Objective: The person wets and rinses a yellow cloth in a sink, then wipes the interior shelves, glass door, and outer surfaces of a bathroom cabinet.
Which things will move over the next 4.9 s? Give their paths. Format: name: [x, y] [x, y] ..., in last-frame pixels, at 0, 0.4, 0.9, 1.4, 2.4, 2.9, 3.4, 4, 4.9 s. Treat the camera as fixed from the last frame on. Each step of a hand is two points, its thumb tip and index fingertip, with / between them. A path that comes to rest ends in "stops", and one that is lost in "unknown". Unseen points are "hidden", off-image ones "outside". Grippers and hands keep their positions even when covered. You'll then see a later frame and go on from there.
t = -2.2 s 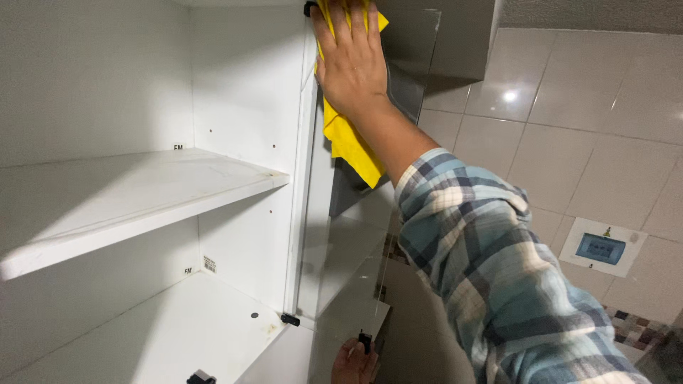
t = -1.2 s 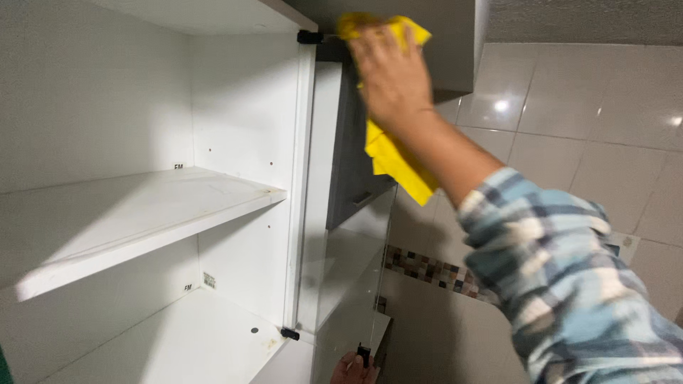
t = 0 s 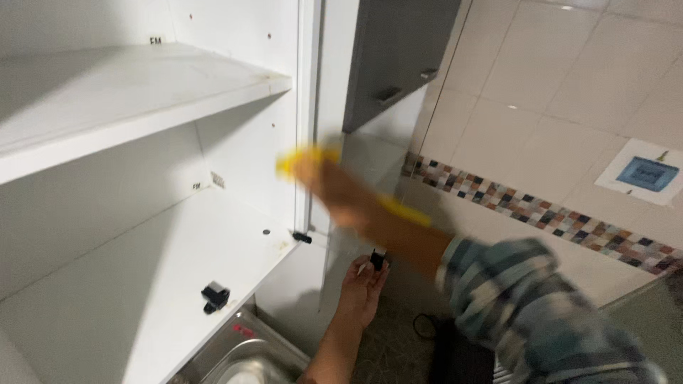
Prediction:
yellow cloth: [331, 176] [349, 247] [343, 174] [336, 244] [214, 235] [117, 306] outside [203, 330] [226, 354]
glass cabinet door: [379, 107] [362, 133] [368, 127] [355, 136] [360, 151] stops
left hand: [371, 266]/[367, 261] [367, 288]/[361, 262] [370, 275]/[363, 258] [370, 292]/[362, 274] unknown
right hand: [306, 182]/[290, 166] [341, 272]/[330, 263] [345, 202]/[339, 192] [332, 269]/[318, 254] [191, 204]/[195, 189] [89, 260]/[113, 233] [41, 357]/[20, 332] [197, 344]/[171, 324] [178, 355]/[176, 372]

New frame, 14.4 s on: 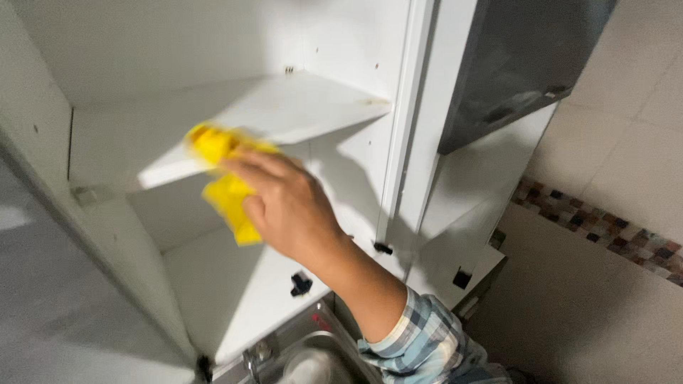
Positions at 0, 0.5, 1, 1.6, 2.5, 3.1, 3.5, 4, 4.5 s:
yellow cloth: [226, 176] [382, 309] outside outside outside outside outside outside outside
glass cabinet door: hidden [205, 250] [264, 277] [264, 277] hidden hidden hidden hidden hidden
right hand: [269, 189]/[244, 159] [383, 317]/[379, 299] outside/[346, 373] outside [262, 348]/[269, 342] [261, 347]/[265, 340] [258, 348]/[257, 338] [263, 370]/[255, 361] outside

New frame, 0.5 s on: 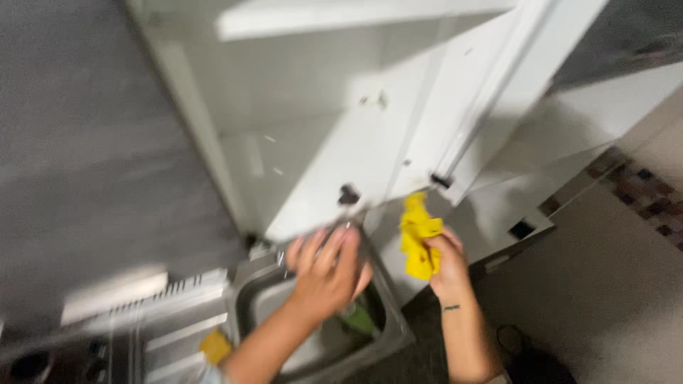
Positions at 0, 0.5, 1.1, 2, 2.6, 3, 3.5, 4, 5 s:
yellow cloth: [419, 235] [367, 307] outside [270, 343] [276, 329] [275, 326] [286, 295] [277, 294] [288, 287]
glass cabinet door: [267, 128] [318, 171] [318, 171] hidden hidden hidden hidden hidden hidden
left hand: [366, 262]/[351, 235] [330, 302]/[327, 271] outside/[236, 382] [268, 341]/[261, 345] [273, 319]/[271, 314] [279, 298]/[281, 295] [292, 263]/[291, 267] [269, 260]/[267, 260] [284, 296]/[277, 281]
right hand: [419, 242]/[419, 225] [368, 306]/[369, 281] outside/[236, 375] [291, 244]/[297, 241] [289, 243]/[294, 238] [287, 243]/[287, 235] [288, 262]/[282, 253] [298, 278]/[294, 276] [291, 275]/[293, 269]

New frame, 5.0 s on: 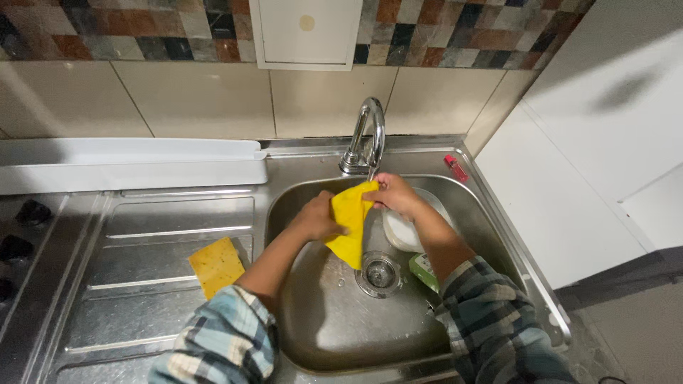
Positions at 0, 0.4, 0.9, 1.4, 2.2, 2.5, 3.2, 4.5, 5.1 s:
yellow cloth: [351, 219] [362, 201] [365, 199] [365, 205] [360, 218] [358, 224] [370, 199] [343, 255] [352, 280]
left hand: [344, 230]/[334, 205] [350, 201]/[355, 192] [360, 223]/[353, 181] [361, 217]/[356, 207] [354, 211]/[349, 211] [369, 230]/[359, 230] [364, 208]/[364, 196] [326, 268]/[315, 260] [327, 265]/[329, 266]
right hand: [362, 197]/[366, 190] [381, 177]/[379, 178] [362, 180]/[357, 181] [371, 174]/[360, 179] [360, 211]/[366, 209] [362, 205]/[359, 204] [374, 174]/[372, 180] [355, 143]/[370, 141] [343, 254]/[328, 281]

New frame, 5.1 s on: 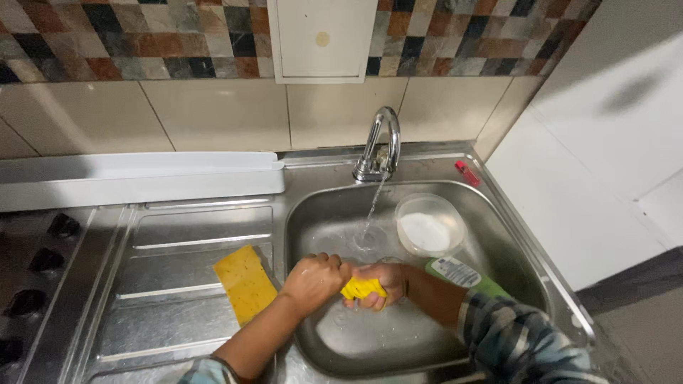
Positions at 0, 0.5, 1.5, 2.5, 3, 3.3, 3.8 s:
yellow cloth: [362, 287] [348, 283] [447, 236] outside outside outside outside
left hand: [337, 273]/[339, 274] [347, 296]/[341, 293] [426, 218]/[409, 216] [515, 90]/[503, 104] outside outside unknown
right hand: [352, 261]/[338, 289] [352, 286]/[351, 274] [476, 239]/[468, 215] outside outside outside outside

